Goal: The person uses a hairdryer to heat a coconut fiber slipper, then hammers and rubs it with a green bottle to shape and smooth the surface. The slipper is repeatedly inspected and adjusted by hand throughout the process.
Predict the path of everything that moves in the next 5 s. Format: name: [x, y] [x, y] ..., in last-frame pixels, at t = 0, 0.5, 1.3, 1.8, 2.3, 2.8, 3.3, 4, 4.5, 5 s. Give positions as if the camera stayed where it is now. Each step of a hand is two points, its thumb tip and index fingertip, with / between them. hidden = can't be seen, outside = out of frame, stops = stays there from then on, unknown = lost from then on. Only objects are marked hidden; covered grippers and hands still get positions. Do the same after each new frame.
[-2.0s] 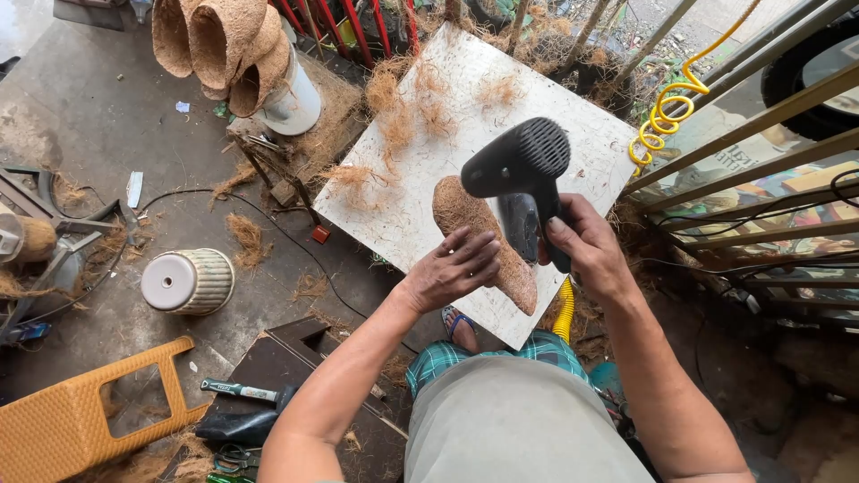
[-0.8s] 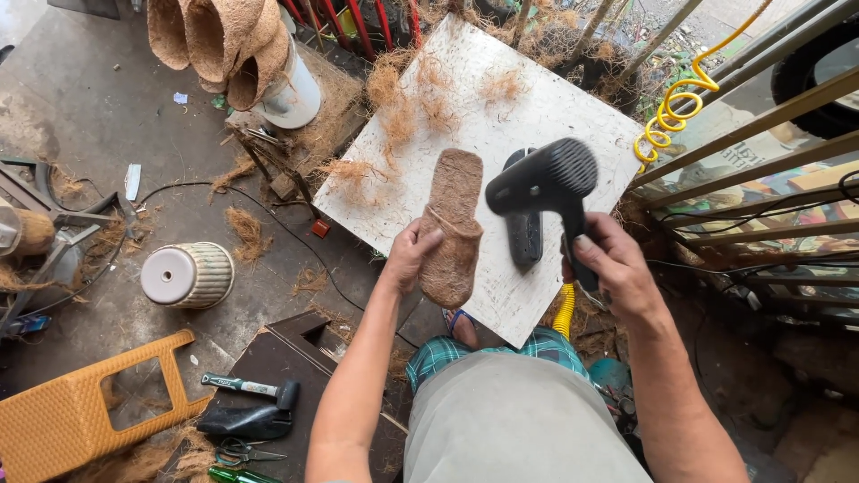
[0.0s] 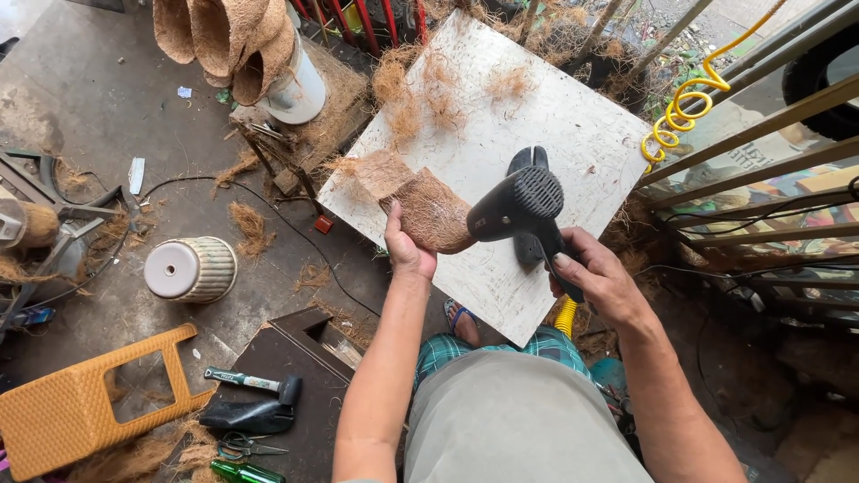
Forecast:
coconut fiber slipper: [416, 204] [417, 195] [417, 194] [419, 195] [432, 188] [433, 179] [457, 191] [473, 199] [478, 210] [481, 210]
black hairdryer: [523, 211] [528, 194] [510, 191] [561, 164] [543, 167] [534, 187] [552, 165] [537, 169] [569, 142] [531, 183]
left hand: [395, 205]/[409, 192] [422, 207]/[410, 209] [467, 206]/[431, 210] [436, 221]/[419, 203] [428, 222]/[424, 193] [418, 195]/[429, 176] [426, 196]/[445, 175] [455, 208]/[461, 177] [459, 209]/[463, 187] [448, 201]/[471, 190]
right hand: [555, 257]/[541, 250] [554, 245]/[542, 235] [535, 241]/[525, 230] [577, 214]/[568, 210] [567, 215]/[557, 212] [565, 238]/[552, 225] [574, 215]/[560, 210] [562, 219]/[551, 206] [583, 198]/[573, 189] [564, 230]/[552, 215]

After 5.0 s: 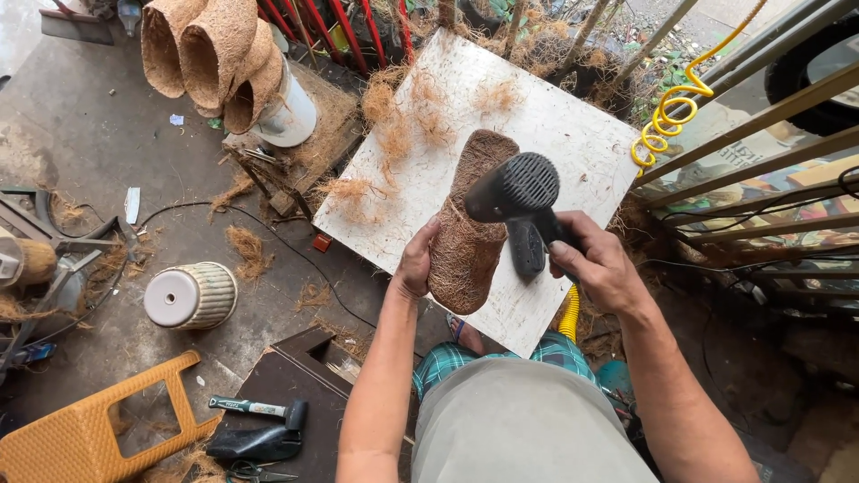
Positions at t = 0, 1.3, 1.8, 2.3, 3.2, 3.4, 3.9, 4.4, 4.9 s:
coconut fiber slipper: [471, 225] [498, 226] [675, 207] [842, 126] [813, 110] [766, 109] [621, 150] [380, 266] [239, 352]
black hairdryer: [519, 195] [664, 156] outside outside outside [858, 113] [858, 113] hidden hidden
left hand: [438, 219]/[460, 206] [461, 230]/[483, 213] [628, 197]/[659, 188] [798, 111]/[822, 108] [766, 102]/[781, 90] [716, 106]/[732, 92] [572, 157]/[578, 152] [364, 334]/[313, 303] [282, 402]/[196, 405]
right hand: [553, 245]/[540, 230] [661, 215]/[662, 188] outside outside outside outside [698, 112]/[680, 112] [409, 221]/[414, 224] [239, 321]/[259, 318]

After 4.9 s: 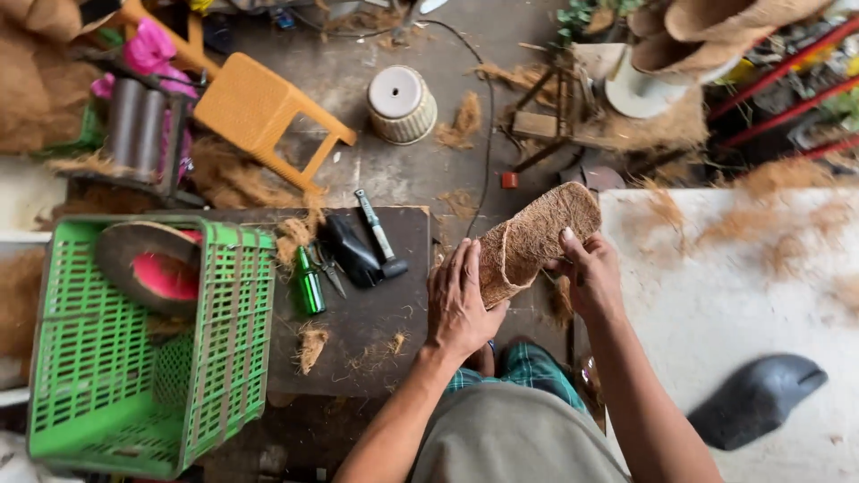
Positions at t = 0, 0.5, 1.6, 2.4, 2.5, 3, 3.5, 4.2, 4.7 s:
coconut fiber slipper: [532, 244] [381, 198] [318, 300] [404, 230] [409, 227] [412, 222] [422, 223] [399, 223] [401, 222]
rubber mallet with teal handle: [380, 236] [380, 236] [380, 236] [380, 236] [380, 236] [380, 236] [377, 233] [362, 207] [375, 209]
green glass bottle: [310, 284] [310, 284] [310, 284] [310, 284] [310, 284] [300, 289] [296, 273] stops
black shoe last: [350, 251] [350, 251] [350, 251] [354, 254] [356, 259] [328, 291] [323, 275] stops
left hand: [504, 305]/[477, 242] [416, 253]/[346, 231] [345, 254]/[346, 317] [404, 193]/[433, 225] [409, 190]/[437, 222] [416, 193]/[438, 217] [433, 196]/[444, 220] [416, 209]/[410, 234] [417, 206]/[411, 235]
right hand: [561, 226]/[565, 238] [409, 159]/[412, 153] [311, 208]/[309, 219] [352, 218]/[333, 242] [349, 231]/[336, 250] [339, 267]/[314, 286] [376, 222]/[378, 235] [355, 197]/[360, 209] [363, 196]/[371, 209]

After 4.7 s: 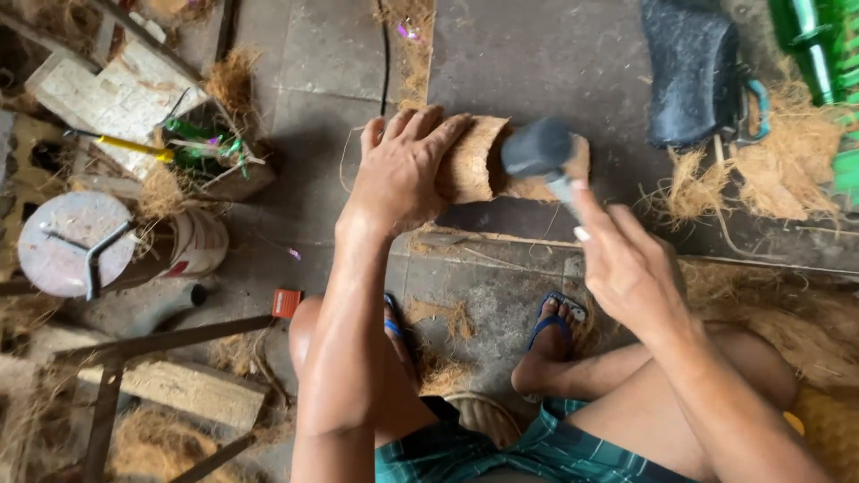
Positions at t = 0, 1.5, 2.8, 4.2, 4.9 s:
coconut fiber slipper: [489, 161] [490, 160] [492, 159] [490, 100] [537, 172]
rubber mallet with teal handle: [566, 192] [617, 207] [610, 205] [692, 219] [751, 254]
left hand: [443, 207]/[464, 118] [439, 192]/[468, 120] [447, 220]/[451, 116] [481, 227]/[387, 119] [553, 301]/[454, 213]
right hand: [594, 242]/[578, 193] [632, 248]/[635, 201] [628, 239]/[611, 189] [627, 203]/[652, 159] [564, 152]/[570, 155]

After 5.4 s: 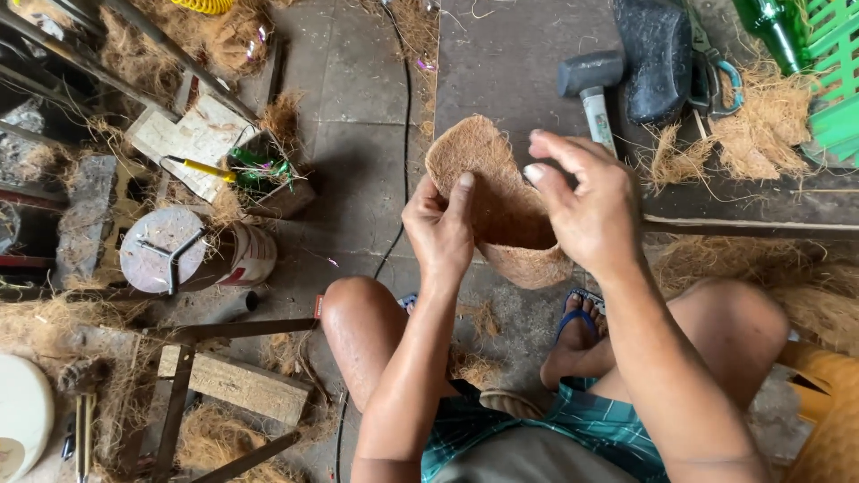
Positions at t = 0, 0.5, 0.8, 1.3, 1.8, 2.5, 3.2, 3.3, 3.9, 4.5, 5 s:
coconut fiber slipper: [499, 204] [519, 222] [519, 229] [530, 238] [522, 229] [521, 269] [516, 242] [521, 203] [461, 203] [501, 160] [482, 216]
left hand: [471, 175]/[465, 169] [487, 190]/[483, 184] [486, 190]/[483, 183] [502, 196]/[500, 196] [491, 190]/[492, 191] [510, 209]/[512, 219] [482, 199]/[497, 183] [462, 214]/[460, 170] [382, 188]/[374, 167] [479, 206]/[440, 157] [430, 192]/[477, 177]
right hand: [532, 173]/[532, 141] [514, 174]/[519, 158] [526, 167]/[522, 151] [520, 160]/[517, 165] [545, 183]/[533, 178] [528, 177]/[516, 133] [547, 139]/[543, 151] [585, 117]/[575, 118] [546, 246]/[545, 223] [532, 267]/[537, 253] [542, 254]/[557, 214]

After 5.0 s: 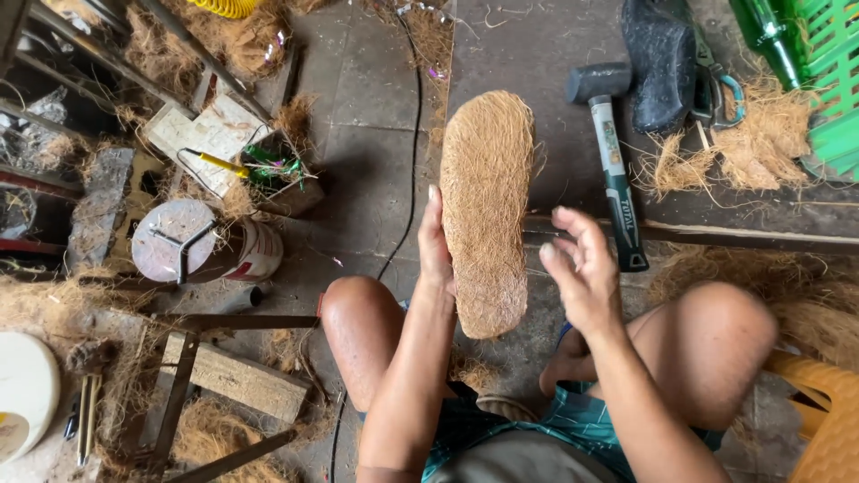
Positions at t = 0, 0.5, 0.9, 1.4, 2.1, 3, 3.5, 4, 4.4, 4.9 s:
coconut fiber slipper: [487, 212] [485, 227] [494, 224] [495, 226] [478, 247] [482, 264] [498, 280] [459, 276] [451, 270] [453, 269]
green glass bottle: [768, 32] [767, 31] [752, 9] [722, 34] [703, 46] [564, 121] [525, 87] [701, 68] [552, 202] [552, 164]
left hand: [437, 186]/[483, 176] [433, 193]/[500, 190] [445, 191]/[502, 187] [444, 192]/[503, 188] [438, 210]/[478, 208] [446, 238]/[475, 230] [481, 248]/[489, 229] [424, 242]/[468, 238] [426, 246]/[452, 237] [427, 234]/[453, 224]
right hand: [544, 250]/[559, 213] [778, 77]/[797, 53] [750, 96]/[807, 39] [658, 148]/[705, 68] [645, 109]/[684, 86] [625, 168]/[591, 187] [511, 187]/[514, 171] [643, 107]/[680, 100] [591, 282]/[628, 218] [591, 214]/[568, 238]

